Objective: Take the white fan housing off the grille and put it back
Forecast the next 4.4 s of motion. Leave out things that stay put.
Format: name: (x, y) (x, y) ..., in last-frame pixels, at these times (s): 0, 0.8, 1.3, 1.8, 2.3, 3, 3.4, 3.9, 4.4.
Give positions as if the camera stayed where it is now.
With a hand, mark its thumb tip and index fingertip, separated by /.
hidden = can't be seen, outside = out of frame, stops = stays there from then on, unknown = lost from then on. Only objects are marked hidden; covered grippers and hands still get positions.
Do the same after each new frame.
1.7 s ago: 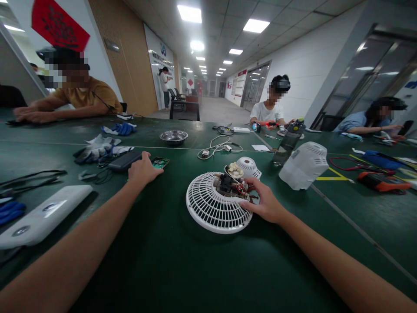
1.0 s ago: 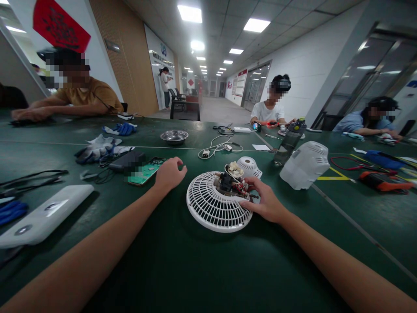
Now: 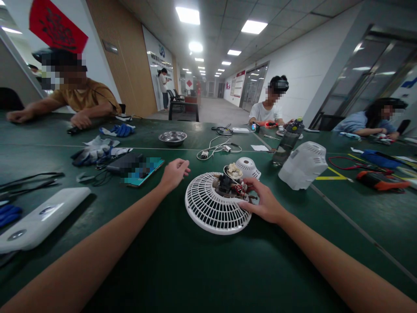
white fan grille with motor: (218, 202) (218, 202) (218, 202) (218, 206) (219, 212) (219, 212) (219, 212) (223, 208) (228, 210)
small white vented motor housing: (247, 167) (247, 170) (241, 168) (232, 184) stops
left hand: (188, 163)/(187, 165) (202, 174)/(203, 175) (202, 174)/(203, 175) (206, 174)/(208, 172) (222, 199)/(225, 179) (222, 200)/(224, 184) (224, 201)/(226, 182) (222, 195)/(226, 172) (228, 209)/(228, 162)
right hand: (240, 202)/(241, 183) (248, 182)/(255, 165) (249, 183)/(255, 164) (240, 199)/(244, 170) (242, 203)/(244, 169) (242, 202)/(243, 166) (239, 203)/(242, 166) (240, 206)/(246, 165) (246, 208)/(241, 171)

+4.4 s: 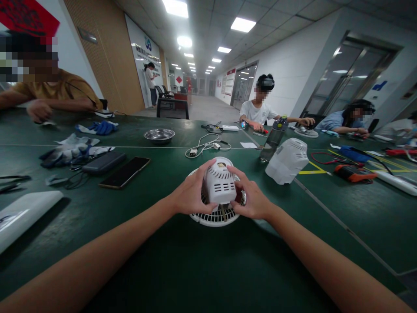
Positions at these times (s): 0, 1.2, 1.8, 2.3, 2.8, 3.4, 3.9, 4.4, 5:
white fan grille with motor: (214, 207) (211, 190) (223, 174) (219, 179) (220, 182) (209, 175) stops
small white vented motor housing: (220, 181) (224, 170) (232, 167) (230, 168) (234, 172) (255, 169) (256, 170) (256, 170) hidden
large white plastic housing: (287, 161) (287, 161) (287, 161) (287, 161) (287, 161) (287, 161) (288, 159) (288, 143) (276, 155)
left hand: (215, 206)/(214, 159) (193, 168)/(195, 163) (195, 168)/(196, 164) (202, 177)/(201, 175) (203, 177)/(201, 176) (196, 175)/(194, 173) stops
right hand: (232, 203)/(227, 167) (229, 191)/(237, 160) (247, 171)/(235, 171) (238, 177)/(230, 178) (240, 176)/(242, 163) (256, 173)/(261, 160) (277, 168)/(301, 159) (273, 157)/(304, 148) (267, 164)/(290, 153)

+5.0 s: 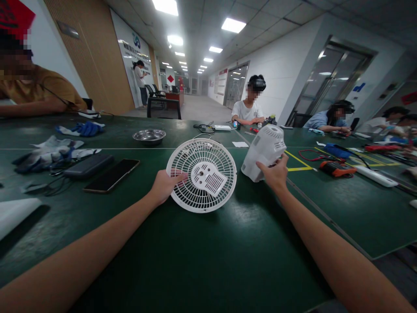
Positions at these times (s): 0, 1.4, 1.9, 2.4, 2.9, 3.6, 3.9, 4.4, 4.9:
white fan grille with motor: (202, 176) (202, 175) (202, 175) (203, 175) (202, 175) (205, 173) (207, 174) (196, 194) (196, 194)
small white vented motor housing: hidden hidden (271, 148) (240, 164) (239, 166) (233, 164) stops
large white plastic housing: (264, 153) (282, 154) (274, 159) stops
left hand: (187, 175)/(186, 173) (187, 175)/(186, 174) (188, 175)/(186, 173) (187, 175)/(186, 173) (187, 175)/(186, 173) (179, 165)/(183, 166) (163, 157)/(181, 170) (180, 170)/(188, 172) (180, 171)/(189, 173)
right hand: (257, 162)/(278, 151) (282, 156)/(297, 152) (264, 160)/(285, 146) (235, 174)/(245, 162) (240, 168)/(244, 161) (224, 174)/(222, 174) (226, 177)/(233, 174) (216, 193)/(220, 180) (202, 225)/(215, 228)

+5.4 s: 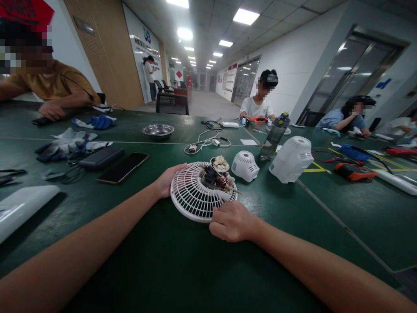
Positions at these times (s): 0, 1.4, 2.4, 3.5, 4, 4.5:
white fan grille with motor: (203, 190) (203, 192) (205, 201) (205, 201) (207, 204) (212, 203)
small white vented motor housing: (245, 166) (235, 157) (220, 172) (220, 175) stops
left hand: (188, 167)/(196, 169) (191, 169)/(194, 169) (201, 178)/(206, 163) (210, 191)/(210, 171) (205, 186)/(209, 166) (213, 201)/(213, 154)
right hand: (210, 221)/(221, 228) (244, 166)/(251, 156) (227, 188)/(233, 161) (225, 193)/(231, 160) (228, 195)/(232, 162) (229, 198)/(227, 164)

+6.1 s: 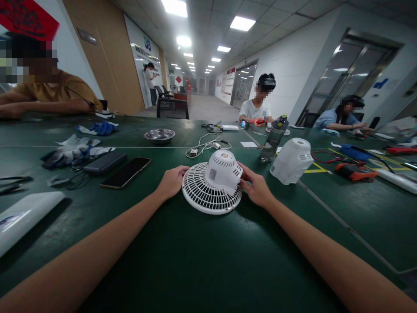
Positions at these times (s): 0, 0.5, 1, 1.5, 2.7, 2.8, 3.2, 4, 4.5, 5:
white fan grille with motor: (210, 190) (210, 190) (208, 180) (214, 178) (207, 179) stops
small white vented motor housing: (223, 170) (224, 170) (227, 162) (227, 173) (261, 168) (261, 168) (261, 168) hidden hidden (253, 153)
large white plastic housing: (292, 161) (292, 161) (292, 161) (292, 161) (291, 156) (289, 155) (298, 144) (293, 153) (292, 154) (288, 158)
left hand: (187, 170)/(192, 168) (192, 178)/(194, 166) (183, 166)/(186, 165) (198, 173)/(196, 173) (193, 174)/(191, 173) stops
right hand: (241, 181)/(237, 162) (230, 191)/(237, 161) (233, 181)/(238, 161) (236, 177)/(229, 180) (284, 164)/(306, 155) (279, 167)/(299, 161) (281, 157)/(302, 154) (285, 163)/(303, 158) (293, 156)/(313, 149) (256, 167)/(269, 156)

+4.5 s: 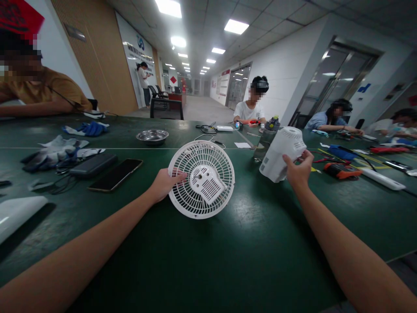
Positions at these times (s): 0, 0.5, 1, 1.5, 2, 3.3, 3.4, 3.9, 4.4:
white fan grille with motor: (201, 179) (202, 180) (202, 179) (204, 180) (209, 181) (200, 196) stops
small white vented motor housing: hidden (246, 153) (238, 167) (232, 167) stops
left hand: (187, 175)/(186, 174) (187, 175)/(186, 174) (188, 174)/(186, 173) (187, 173)/(185, 173) (169, 158)/(185, 173) unknown
right hand: (284, 156)/(304, 149) (249, 167)/(262, 156) (235, 177)/(246, 165) (223, 180)/(209, 189) (229, 181)/(235, 178) (224, 203)/(233, 214) (224, 202)/(233, 212) (230, 191)/(238, 202) (247, 175)/(241, 174)

